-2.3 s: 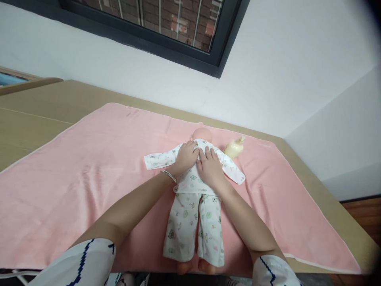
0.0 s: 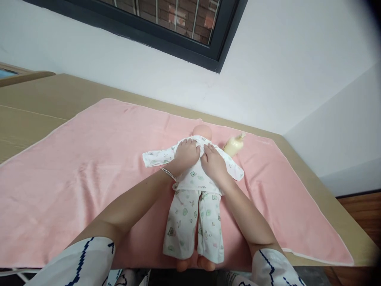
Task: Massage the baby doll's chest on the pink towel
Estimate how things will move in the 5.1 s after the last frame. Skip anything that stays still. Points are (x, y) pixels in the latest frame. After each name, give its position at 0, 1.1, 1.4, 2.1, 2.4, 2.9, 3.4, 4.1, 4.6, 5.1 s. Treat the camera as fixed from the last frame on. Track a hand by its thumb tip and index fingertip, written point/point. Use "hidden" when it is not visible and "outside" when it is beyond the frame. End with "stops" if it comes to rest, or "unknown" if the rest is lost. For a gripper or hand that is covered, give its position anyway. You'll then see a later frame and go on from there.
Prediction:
left hand: (198, 145)/(196, 144) (199, 148)/(201, 145) (200, 148)/(200, 142) (201, 149)/(201, 143) (202, 151)/(204, 147) (202, 151)/(201, 148) (198, 149)/(198, 152) (199, 148)/(199, 144) (196, 147)/(199, 148) (196, 147)/(199, 144)

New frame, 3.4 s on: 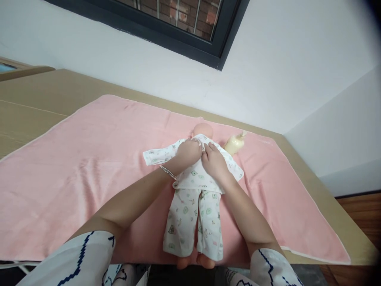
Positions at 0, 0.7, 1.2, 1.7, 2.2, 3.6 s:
left hand: (198, 147)/(199, 150) (200, 146)/(199, 142) (197, 145)/(199, 146) (196, 145)/(200, 142) (197, 145)/(200, 143) (216, 135)/(221, 139)
right hand: (204, 152)/(203, 144) (205, 150)/(204, 141) (207, 148)/(204, 141) (206, 150)/(205, 141) (202, 151)/(201, 142) (242, 138)/(238, 133)

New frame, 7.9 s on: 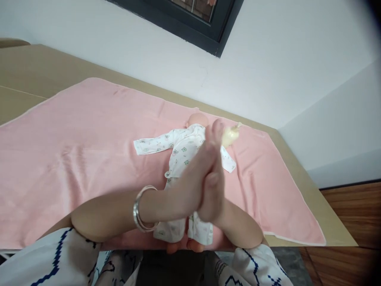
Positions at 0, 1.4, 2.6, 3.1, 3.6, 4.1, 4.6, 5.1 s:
baby doll in white patterned pajamas: (188, 165) (191, 173) hidden hidden (193, 173) stops
left hand: (212, 139)/(232, 133) (190, 134)/(193, 129) unknown
right hand: (208, 183)/(220, 129) (195, 139)/(198, 130) unknown

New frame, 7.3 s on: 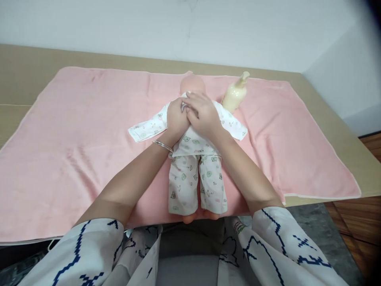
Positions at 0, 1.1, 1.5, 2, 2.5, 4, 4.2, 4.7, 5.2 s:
left hand: (188, 105)/(193, 104) (192, 110)/(195, 105) (192, 108)/(195, 104) (191, 107)/(186, 104) (190, 107)/(188, 108) (190, 109)/(190, 101) (189, 108)/(189, 100) (191, 110)/(186, 99) (189, 106)/(190, 103)
right hand: (190, 108)/(179, 102) (197, 109)/(196, 98) (197, 109)/(194, 104) (196, 110)/(194, 104) (196, 111)/(194, 111) (197, 109)/(197, 99) (196, 109)/(197, 98) (195, 117)/(195, 106) (197, 115)/(195, 105)

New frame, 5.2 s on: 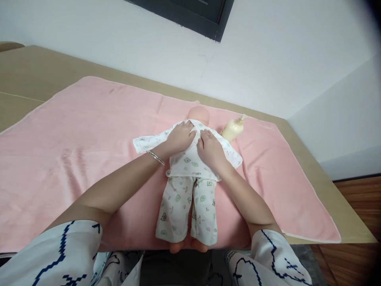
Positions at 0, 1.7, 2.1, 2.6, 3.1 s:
left hand: (195, 131)/(196, 128) (196, 133)/(197, 127) (192, 130)/(193, 124) (191, 131)/(194, 125) (224, 147)/(223, 134)

